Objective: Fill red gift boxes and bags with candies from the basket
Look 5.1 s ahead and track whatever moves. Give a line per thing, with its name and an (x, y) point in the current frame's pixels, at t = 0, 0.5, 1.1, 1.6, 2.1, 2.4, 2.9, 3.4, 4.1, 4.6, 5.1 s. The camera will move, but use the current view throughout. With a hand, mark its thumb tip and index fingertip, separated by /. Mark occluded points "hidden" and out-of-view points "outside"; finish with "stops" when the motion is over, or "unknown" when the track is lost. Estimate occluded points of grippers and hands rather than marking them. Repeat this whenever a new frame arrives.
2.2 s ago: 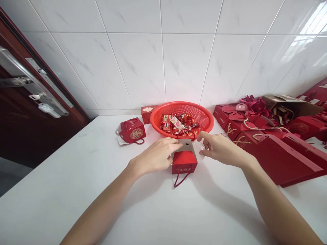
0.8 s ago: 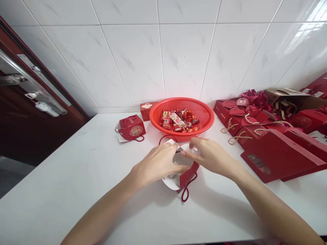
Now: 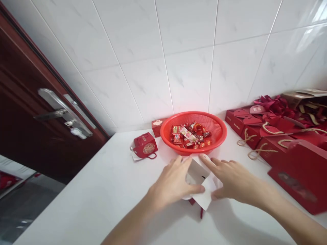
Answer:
small red gift box with cord handles: (198, 184) (193, 178) stops
handful of red wrapped candies: hidden hidden (197, 125) (199, 125) (203, 126) (199, 124) (205, 122) (205, 122) (205, 123) (206, 122) (209, 119)
left hand: (204, 191)/(196, 160) (195, 150)/(195, 147) (192, 152)/(195, 141) (197, 129)/(196, 129) (193, 126)/(191, 119) (201, 130)/(196, 120) (186, 142)/(187, 143) (183, 137)/(191, 137) (191, 127)/(194, 127) (192, 138)/(196, 137) (190, 132)/(198, 127)
right hand: (216, 195)/(198, 157) (217, 147)/(212, 143) (198, 123)/(198, 125) (200, 125)/(201, 122) (203, 123)/(205, 123) (198, 124)/(202, 127) (203, 122)/(207, 124) (203, 121)/(206, 122) (203, 121)/(205, 122) (203, 120)/(208, 121) (209, 116)/(213, 118)

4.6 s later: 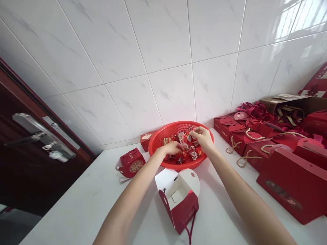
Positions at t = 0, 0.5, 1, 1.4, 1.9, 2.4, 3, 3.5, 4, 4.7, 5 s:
small red gift box with cord handles: (179, 200) (179, 200) (179, 200) (179, 200) (179, 208) (178, 213) (180, 210) (179, 216) stops
handful of red wrapped candies: (191, 135) (194, 131) (193, 130) (190, 132) (170, 177) (170, 209) (175, 220) (175, 220) (175, 220) hidden hidden
red and white wrapped candy: hidden hidden hidden (172, 142) (178, 202) hidden hidden hidden hidden hidden hidden
left hand: (181, 150)/(186, 149) (179, 144)/(188, 137) (181, 148)/(185, 146) (174, 139)/(175, 133) (165, 191)/(164, 184) (162, 217)/(168, 184) (164, 220)/(172, 185) (165, 223)/(171, 187) (169, 228)/(177, 190) (169, 205)/(168, 192) (171, 211)/(176, 201)
right hand: (189, 132)/(194, 132) (194, 128)/(198, 129) (193, 128)/(197, 128) (188, 130)/(192, 129) (172, 173)/(167, 174) (174, 190)/(170, 192) (193, 189)/(192, 186) (195, 201)/(191, 205) unknown

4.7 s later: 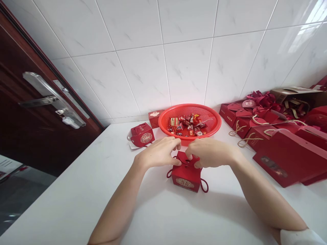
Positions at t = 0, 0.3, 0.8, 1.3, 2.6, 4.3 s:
small red gift box with cord handles: (186, 174) (187, 174) (187, 174) (187, 177) (199, 177) (235, 98)
left hand: (180, 164)/(179, 155) (182, 168)/(185, 162) (183, 168)/(182, 160) (186, 167)/(183, 162) (208, 170)/(212, 142) unknown
right hand: (199, 163)/(196, 164) (200, 159)/(199, 157) (203, 172)/(200, 170) (217, 163)/(213, 164) (190, 159)/(199, 163) (237, 79)/(237, 79)

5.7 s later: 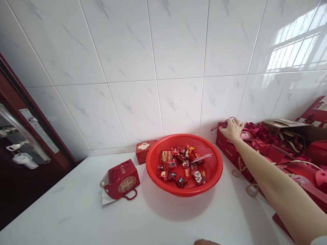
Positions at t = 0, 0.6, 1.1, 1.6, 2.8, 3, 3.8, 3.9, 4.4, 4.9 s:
small red gift box with cord handles: (122, 180) (122, 180) (122, 180) (122, 180) (128, 178) (128, 175) (128, 174) (128, 174) (131, 187) outside
right hand: (221, 126)/(223, 124) (221, 129)/(225, 123) (223, 131)/(226, 120) (214, 204)/(199, 193) (208, 227)/(203, 230) (204, 226)/(200, 230) (203, 226)/(200, 230) (203, 226)/(200, 229) (204, 226)/(201, 233) outside/(198, 214)

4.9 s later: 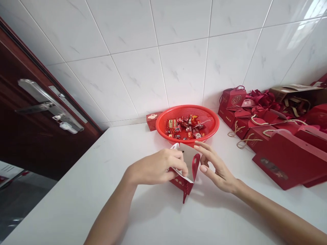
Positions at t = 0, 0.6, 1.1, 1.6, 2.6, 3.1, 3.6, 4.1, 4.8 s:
small red gift box with cord handles: (185, 170) (189, 170) (188, 173) (187, 169) (191, 166) stops
handful of red wrapped candies: hidden hidden hidden hidden hidden hidden hidden (179, 121) (190, 123)
left hand: (175, 171)/(185, 181) (183, 181)/(189, 165) (174, 190)/(184, 169) (172, 177)/(184, 164) (174, 139)/(174, 134) (186, 117)/(184, 115) unknown
right hand: (200, 165)/(193, 149) (200, 166)/(189, 159) (197, 180)/(194, 151) (194, 177)/(196, 156) (210, 148)/(208, 155) (203, 154)/(205, 162) (201, 155)/(203, 162) stops

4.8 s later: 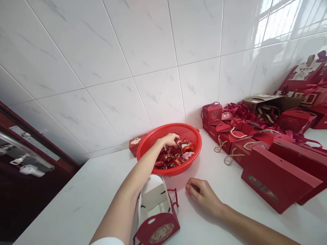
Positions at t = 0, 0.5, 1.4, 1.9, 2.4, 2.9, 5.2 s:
small red gift box with cord handles: (157, 215) (157, 215) (157, 215) (157, 215) (157, 215) (157, 215) (172, 215)
handful of red wrapped candies: (176, 144) (172, 139) (196, 188) (193, 199) (193, 198) (193, 198) hidden
left hand: (178, 148)/(180, 142) (175, 145)/(176, 138) (190, 176)/(201, 156) (190, 149)/(186, 150) unknown
right hand: (188, 186)/(190, 194) (188, 184)/(189, 190) (191, 183)/(186, 191) (186, 203)/(186, 203) stops

